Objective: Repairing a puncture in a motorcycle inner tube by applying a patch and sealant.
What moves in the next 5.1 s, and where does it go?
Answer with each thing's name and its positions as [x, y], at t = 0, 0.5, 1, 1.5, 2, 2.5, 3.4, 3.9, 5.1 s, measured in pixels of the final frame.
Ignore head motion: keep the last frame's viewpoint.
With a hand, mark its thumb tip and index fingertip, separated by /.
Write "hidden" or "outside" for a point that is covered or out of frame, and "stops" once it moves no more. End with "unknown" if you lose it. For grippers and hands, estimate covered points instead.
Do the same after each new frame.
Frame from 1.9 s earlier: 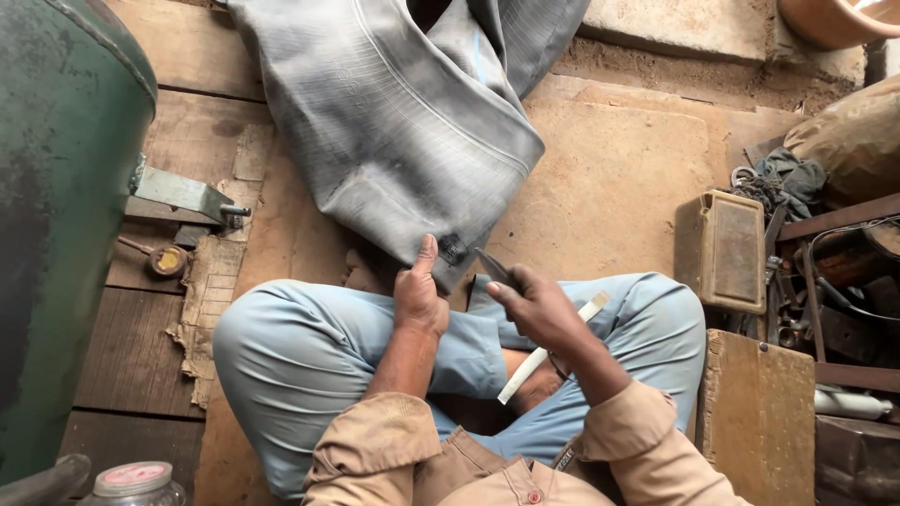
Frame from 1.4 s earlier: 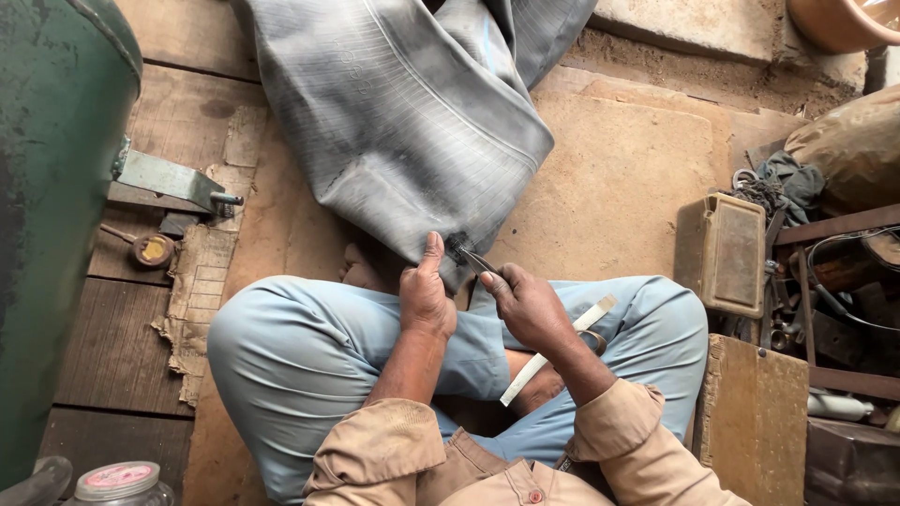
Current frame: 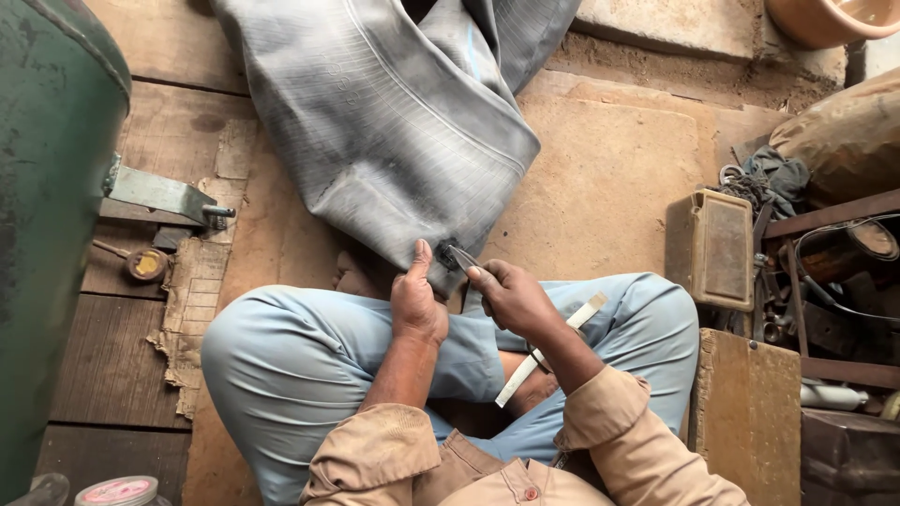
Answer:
large grey inner tube: [398, 119] [400, 119] [403, 118] [401, 120] [397, 119] [400, 119] [391, 74] [407, 104] [406, 108]
right hand: [470, 269]/[475, 290] [477, 271]/[481, 290] [477, 270]/[484, 289] [473, 266]/[489, 271] [475, 267]/[491, 275] [477, 277]/[494, 286] [482, 273]/[484, 275] [476, 259]/[491, 287] [468, 265]/[481, 289]

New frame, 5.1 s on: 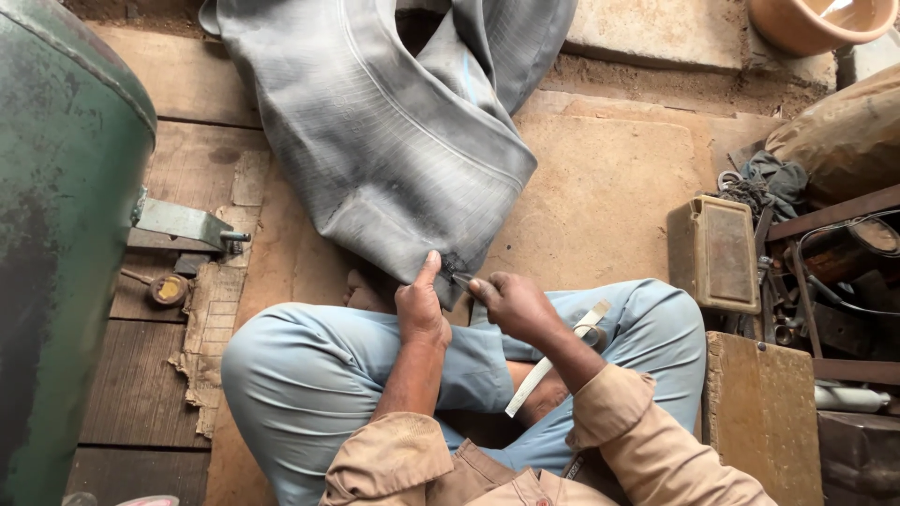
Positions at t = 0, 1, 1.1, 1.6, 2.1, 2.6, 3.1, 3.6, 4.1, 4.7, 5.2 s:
large brass-handled scissors: [481, 287] [485, 273] [526, 289] [679, 313] [684, 328] [705, 350] stops
black rubber patch strip with white backing: [546, 363] [546, 363] [546, 363] [546, 363] [546, 363] [546, 363] [550, 363] [539, 380] [546, 381] [544, 379] [536, 369]
large grey inner tube: [401, 138] [403, 138] [396, 136] [415, 136] [446, 148] stops
left hand: [431, 252]/[437, 251] [432, 252]/[440, 253] [432, 250]/[441, 251] [424, 264]/[387, 269] [518, 302]/[503, 272] [525, 309]/[519, 296] [548, 324]/[540, 319] [555, 326]/[554, 338] [556, 335]/[554, 338] [537, 329]/[531, 336] [518, 309]/[519, 317]
right hand: [470, 282]/[484, 305] [470, 270]/[487, 282] [483, 267]/[495, 277] [678, 297]/[687, 298] [659, 301]/[666, 294] [601, 320]/[611, 315] [607, 325]/[610, 317] [569, 356]/[572, 341] [567, 351]/[570, 340] [569, 355]/[571, 343] [542, 348]/[555, 324]

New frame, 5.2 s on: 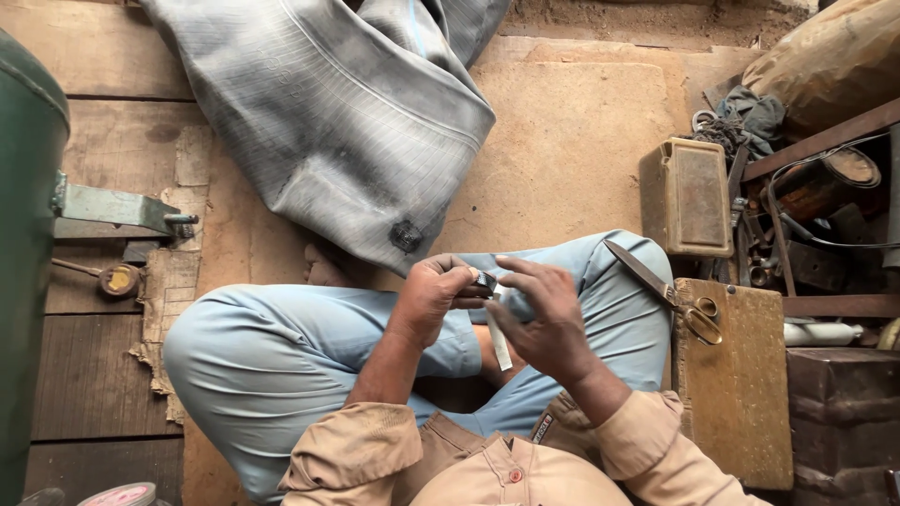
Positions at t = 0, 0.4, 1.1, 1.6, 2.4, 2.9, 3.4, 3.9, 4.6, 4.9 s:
black rubber patch strip with white backing: [496, 326] [494, 300] [439, 255] [431, 257] [430, 255] [436, 258] [445, 264] [451, 270] stops
large grey inner tube: [345, 107] [345, 107] [327, 88] [315, 86] [313, 82] [312, 85] [311, 91] [308, 96] [315, 95] [318, 96]
left hand: [472, 268]/[474, 276] [366, 232]/[367, 235] [378, 209]/[387, 208] [376, 207]/[389, 208] [392, 215]/[398, 218] [398, 218]/[396, 214] [393, 222]/[396, 219] [395, 227]/[394, 220] [394, 224]/[395, 216] [401, 228]/[398, 219]
right hand: [492, 305]/[502, 280] [481, 269]/[474, 261] [424, 226]/[421, 225] [416, 230]/[415, 228] [414, 226]/[415, 225] [417, 230]/[420, 226] [421, 236]/[424, 233] [423, 240]/[430, 240] stops

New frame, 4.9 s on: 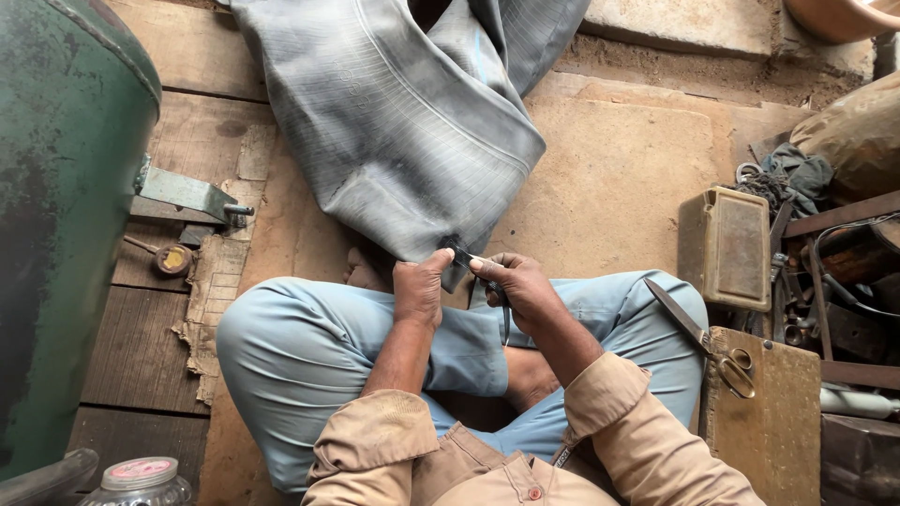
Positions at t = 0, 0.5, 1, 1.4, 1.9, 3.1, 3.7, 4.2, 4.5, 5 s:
black rubber patch strip with white backing: [502, 298] [502, 298] [505, 293] [500, 279] [506, 299] [491, 294] [502, 295] [500, 295] [500, 297] [488, 288]
large grey inner tube: [405, 124] [406, 120] [402, 119] [401, 119] [402, 120] [408, 104] [406, 116] [401, 117] [399, 117] [392, 107]
left hand: [449, 250]/[447, 241] [456, 248]/[445, 231] [441, 245]/[446, 241] [443, 242]/[447, 239] [448, 248]/[445, 236] [453, 247]/[444, 240] [453, 249]/[449, 237] [445, 242]/[446, 233] [411, 228]/[424, 221] [449, 273]/[445, 241]
right hand: [475, 262]/[479, 270] [473, 263]/[479, 271] [477, 254]/[481, 265] [470, 238]/[475, 251] [480, 263]/[484, 273] [474, 265]/[474, 276] [482, 259]/[484, 272] [479, 260]/[481, 274] [479, 260]/[482, 273] [467, 253]/[468, 266]

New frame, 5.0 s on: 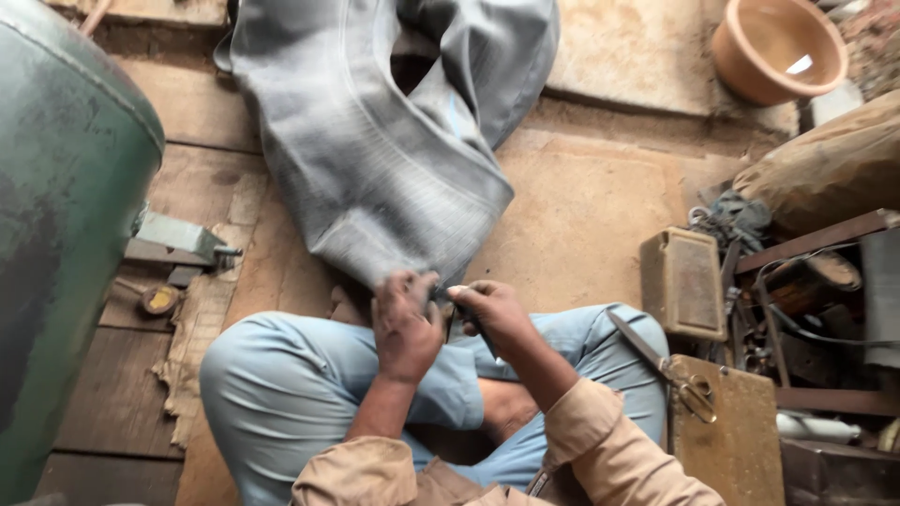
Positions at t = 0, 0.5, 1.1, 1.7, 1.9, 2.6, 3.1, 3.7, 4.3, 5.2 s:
large brass-handled scissors: [665, 368] [657, 361] [653, 367] [637, 370] [636, 367] [643, 360] [630, 358] [538, 294] [476, 272] [469, 271]
black rubber patch strip with white backing: [474, 320] [445, 277] [405, 261] [422, 271] [419, 267] [426, 261] [420, 258] stops
left hand: [437, 306]/[433, 276] [418, 273]/[416, 279] [412, 261]/[383, 249] [442, 307]/[416, 245] [437, 295]/[428, 254] [429, 316]/[434, 257] [441, 309]/[437, 256] [432, 277]/[421, 249] [437, 277]/[418, 233] [432, 276]/[414, 236]
right hand: [454, 288]/[454, 300] [644, 342]/[659, 327] [658, 390]/[659, 397] [661, 415]/[631, 397] [660, 410]/[639, 396] [690, 386]/[617, 381] [670, 381]/[606, 379] [538, 327]/[565, 305] [485, 293]/[499, 254] [483, 288]/[494, 254]

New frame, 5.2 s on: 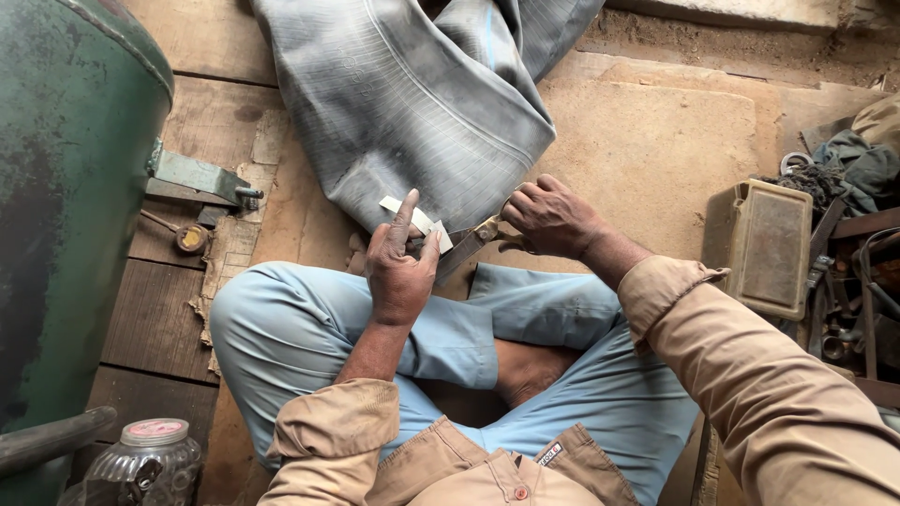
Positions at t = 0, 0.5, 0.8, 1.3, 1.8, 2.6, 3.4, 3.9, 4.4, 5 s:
large brass-handled scissors: [487, 231] [488, 230] [486, 232] [476, 233] [480, 235] [508, 320] [509, 328] stops
black rubber patch strip with white backing: [418, 219] [417, 221] [417, 221] [415, 222] [412, 223] [400, 225] [550, 261] [682, 252] [723, 278] [721, 244]
left hand: [438, 238]/[415, 193] [436, 238]/[413, 195] [436, 237]/[411, 192] [435, 238]/[410, 195] [434, 238]/[409, 194] [391, 212]/[388, 200] [498, 266]/[513, 269] [432, 222]/[436, 205] [409, 208]/[400, 193] [408, 213]/[398, 199]
right hand: [499, 251]/[515, 213] [501, 247]/[510, 211] [498, 255]/[523, 221] [487, 264]/[507, 221] [490, 268]/[510, 225] [548, 331]/[530, 300] [555, 272]/[555, 258] [699, 232]/[693, 221] [737, 235]/[743, 232] [732, 217]/[737, 204]

